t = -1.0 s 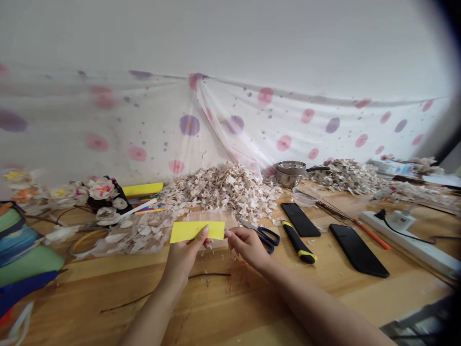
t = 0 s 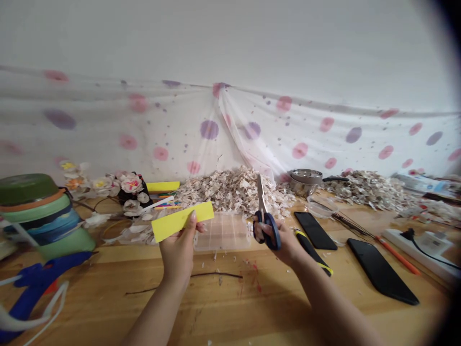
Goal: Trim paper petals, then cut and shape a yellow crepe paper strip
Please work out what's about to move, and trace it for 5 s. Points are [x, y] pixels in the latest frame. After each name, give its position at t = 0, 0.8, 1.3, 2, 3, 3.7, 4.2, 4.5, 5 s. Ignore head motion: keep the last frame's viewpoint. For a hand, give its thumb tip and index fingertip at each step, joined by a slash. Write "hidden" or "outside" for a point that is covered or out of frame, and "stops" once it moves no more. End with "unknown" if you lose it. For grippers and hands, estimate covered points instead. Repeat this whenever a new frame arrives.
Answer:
yellow crepe paper strip: [183, 220] [197, 222] [197, 224] [197, 223] [196, 223] [191, 221] [191, 220] [187, 221] [191, 225]
blue-handled scissors: [264, 216] [238, 248] [239, 247] [239, 250] [239, 247] [239, 248] [240, 247] [240, 248] [238, 254]
left hand: [196, 213]/[195, 218] [208, 219]/[210, 230] [209, 220]/[211, 231] [208, 219]/[210, 231] [209, 218]/[210, 229] [204, 216]/[204, 225] [204, 216]/[203, 222] [200, 214]/[200, 221] [205, 217]/[206, 229]
right hand: [264, 226]/[255, 220] [249, 270]/[235, 259] [244, 262]/[234, 260] [244, 263]/[234, 261] [234, 257]/[238, 259] [233, 259]/[242, 261] [232, 259]/[244, 260] [235, 261]/[242, 259] [235, 268]/[235, 266]

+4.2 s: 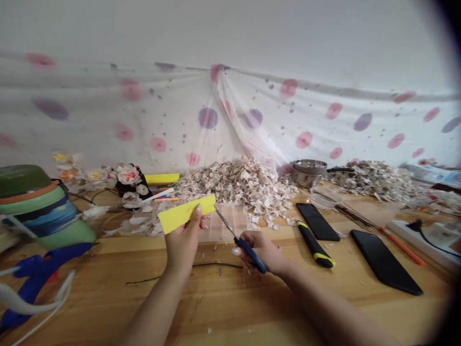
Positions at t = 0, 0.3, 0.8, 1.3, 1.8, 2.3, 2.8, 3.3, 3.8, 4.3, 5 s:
yellow crepe paper strip: [188, 212] [184, 213] [187, 217] [193, 216] [192, 216] [191, 216] [191, 210] [184, 211] [198, 214] [197, 214] [193, 213]
left hand: [201, 208]/[201, 214] [198, 206]/[198, 213] [202, 209]/[204, 221] [206, 210]/[207, 223] [206, 210]/[206, 220] [204, 209]/[205, 220] [199, 208]/[202, 220] [193, 206]/[191, 212] [206, 211]/[207, 222] [204, 210]/[204, 220] [201, 209]/[201, 215]
right hand: [231, 252]/[244, 251] [234, 253]/[242, 251] [234, 261]/[234, 258] [234, 255]/[237, 254] [234, 255]/[241, 254] [230, 254]/[242, 254] [231, 252]/[242, 252] [237, 259]/[239, 252] [234, 259]/[239, 251] [232, 257]/[239, 253] [230, 264]/[236, 255]

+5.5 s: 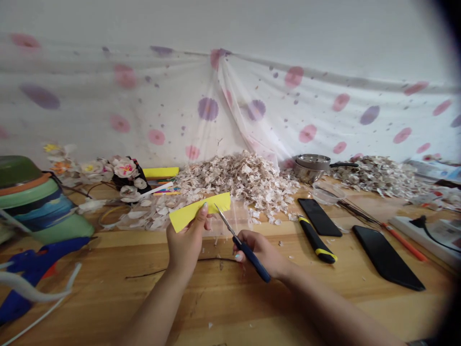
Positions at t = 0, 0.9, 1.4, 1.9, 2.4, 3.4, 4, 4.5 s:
yellow crepe paper strip: [200, 210] [202, 210] [197, 207] [198, 205] [214, 210] [230, 270] [238, 256] [239, 259]
blue-handled scissors: [239, 242] [238, 246] [237, 241] [271, 227] [280, 236] [295, 239] stops
left hand: [207, 206]/[207, 216] [208, 207]/[209, 214] [204, 204]/[205, 213] [206, 203]/[200, 202] [221, 212]/[217, 212] [254, 244]/[251, 244] [245, 229]/[244, 230] [249, 234]/[248, 237]
right hand: [230, 259]/[240, 251] [229, 257]/[235, 254] [229, 260]/[241, 253] [277, 234]/[280, 234] [288, 235]/[289, 235] [245, 257]/[238, 232] [249, 231]/[243, 224] [249, 230]/[245, 229]

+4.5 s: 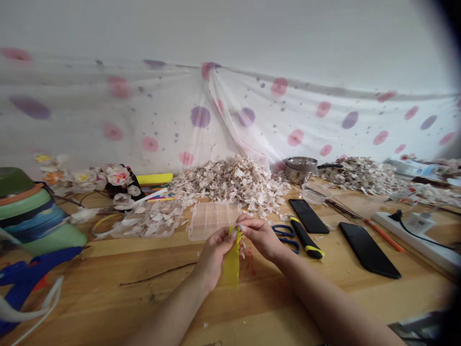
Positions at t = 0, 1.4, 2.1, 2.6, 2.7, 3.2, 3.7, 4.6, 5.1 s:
yellow crepe paper strip: [231, 258] [232, 253] [233, 254] [234, 256] [235, 257] [235, 260] [237, 261] [256, 261] [255, 264]
left hand: [240, 233]/[239, 237] [236, 229]/[235, 230] [239, 230]/[236, 230] [239, 230]/[238, 232] [239, 231]/[239, 233] [240, 233]/[239, 236] [242, 234]/[241, 237] [246, 238]/[247, 243] [247, 241]/[248, 246]
right hand: [241, 231]/[237, 229] [238, 229]/[233, 222] [237, 228]/[233, 225] [239, 229]/[234, 224] [240, 232]/[236, 224] [240, 236]/[238, 226] [241, 235]/[241, 228] [245, 224]/[240, 232] [243, 229]/[249, 237]

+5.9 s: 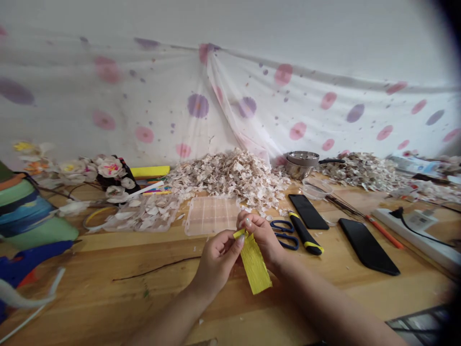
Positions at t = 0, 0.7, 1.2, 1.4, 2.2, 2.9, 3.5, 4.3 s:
yellow crepe paper strip: [254, 262] [251, 255] stops
right hand: [245, 222]/[245, 228] [244, 221]/[243, 227] [246, 221]/[240, 221] [244, 222]/[233, 223] [247, 221]/[240, 221] [243, 223]/[241, 229] [243, 220]/[241, 225] [243, 220]/[241, 223]

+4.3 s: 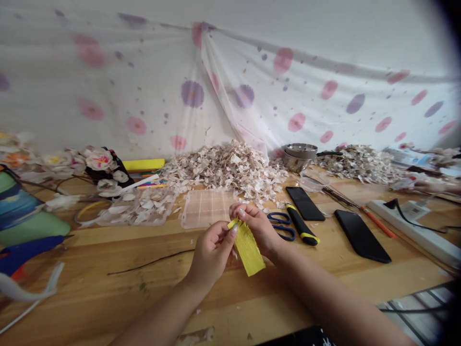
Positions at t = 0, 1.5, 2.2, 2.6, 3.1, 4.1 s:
yellow crepe paper strip: [248, 248] [248, 249] [248, 249] [247, 250] [241, 246] [236, 241]
left hand: [239, 228]/[239, 236] [239, 229]/[241, 236] [239, 229]/[241, 235] [238, 229]/[239, 235] [230, 223]/[234, 226] [232, 227]/[236, 227]
right hand: [240, 213]/[238, 216] [244, 209]/[228, 209] [244, 208]/[226, 208] [239, 214]/[232, 221] [238, 214]/[230, 220] [238, 214]/[241, 221]

